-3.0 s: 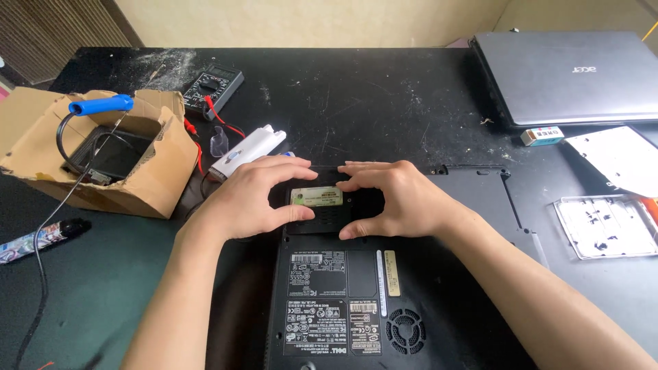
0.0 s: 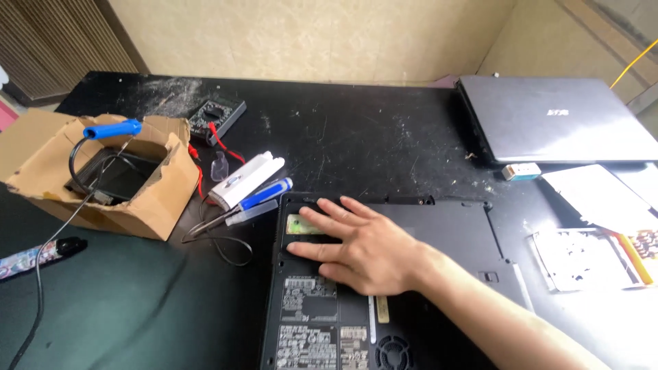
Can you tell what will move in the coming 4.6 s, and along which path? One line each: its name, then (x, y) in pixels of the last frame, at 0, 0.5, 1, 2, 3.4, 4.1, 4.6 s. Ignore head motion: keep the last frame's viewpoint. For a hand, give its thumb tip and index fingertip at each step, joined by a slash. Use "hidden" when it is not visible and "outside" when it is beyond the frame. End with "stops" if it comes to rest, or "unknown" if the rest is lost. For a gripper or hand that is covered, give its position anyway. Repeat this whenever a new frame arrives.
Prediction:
small black cover panel with sticker: (306, 232) (325, 235) (325, 235) (325, 235) (325, 235) hidden hidden
blue-handled screwdriver: (247, 205) (247, 205) (285, 186) (348, 176) (358, 183) (352, 175) (352, 178)
right hand: (320, 269)/(290, 246) (362, 231)/(340, 198) (349, 220)/(356, 190) (353, 222)/(353, 189) (348, 228)/(354, 190) (339, 203)/(356, 194) (337, 193)/(360, 181)

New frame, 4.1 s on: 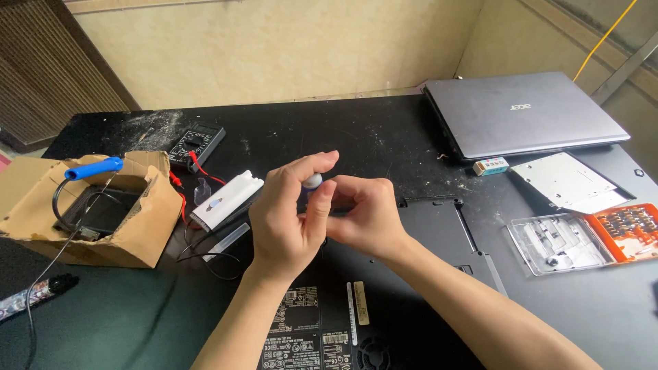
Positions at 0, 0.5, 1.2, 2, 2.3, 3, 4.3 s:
blue-handled screwdriver: (311, 192) (309, 195) (312, 188) (317, 184) (310, 197) (290, 212) (319, 211)
left hand: (333, 184)/(331, 161) (335, 185)/(328, 164) (321, 182)/(328, 154) (328, 181)/(338, 158) (346, 194)/(326, 162) (309, 202)/(283, 173) (322, 220)/(321, 198)
right hand: (307, 218)/(322, 208) (302, 209)/(322, 196) (307, 213)/(306, 193) (310, 219)/(306, 209) (304, 211)/(306, 199) (314, 255)/(318, 200) outside/(377, 323)

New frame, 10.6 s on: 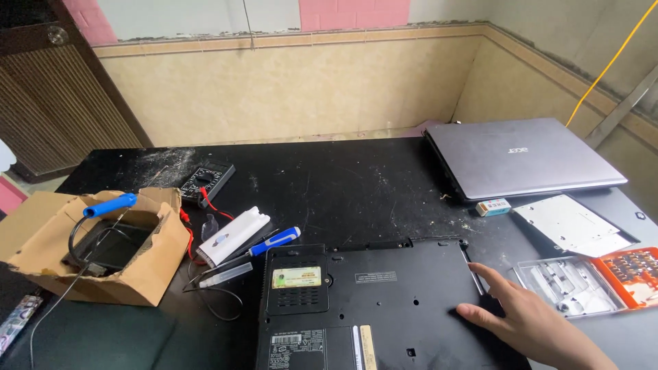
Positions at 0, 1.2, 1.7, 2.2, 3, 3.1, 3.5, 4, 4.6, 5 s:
blue-handled screwdriver: (257, 250) (257, 250) (257, 250) (257, 250) (257, 250) (257, 250) (257, 250) (257, 250) (257, 250) (291, 236)

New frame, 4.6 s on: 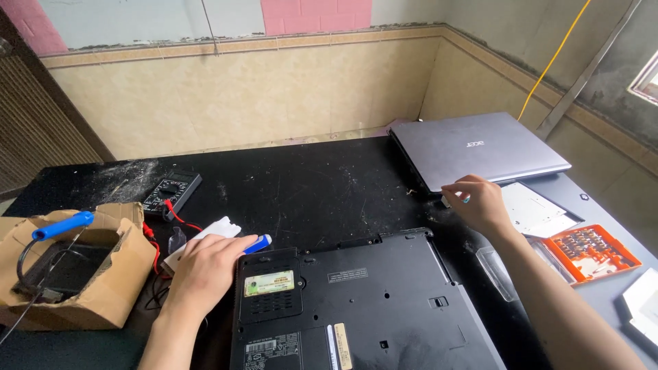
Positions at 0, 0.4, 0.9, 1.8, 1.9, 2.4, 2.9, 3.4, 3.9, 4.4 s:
black Dell laptop: (358, 325) (358, 325) (358, 325) (358, 325) (358, 325) (358, 325) (358, 325) (342, 316) (342, 327) (342, 332)
blue-handled screwdriver: (252, 247) (253, 242) (333, 206) (475, 235) (462, 227) (173, 283) (221, 293) (216, 271) (217, 270) (214, 277)
orange screwdriver bit case with clear lid: (555, 261) (555, 261) (536, 263) (532, 259) stops
left hand: (233, 257)/(257, 238) (242, 254)/(251, 227) (334, 213)/(304, 192) (484, 248)/(463, 213) (467, 227)/(437, 197) (181, 250)/(176, 238) (254, 264)/(252, 251) (238, 243)/(239, 244) stops
right hand: (446, 192)/(443, 191) (533, 282)/(497, 225) (530, 304)/(485, 244) (460, 207)/(446, 202) (451, 208)/(446, 201) outside/(490, 335) outside/(467, 338) (459, 354)/(465, 328) outside outside

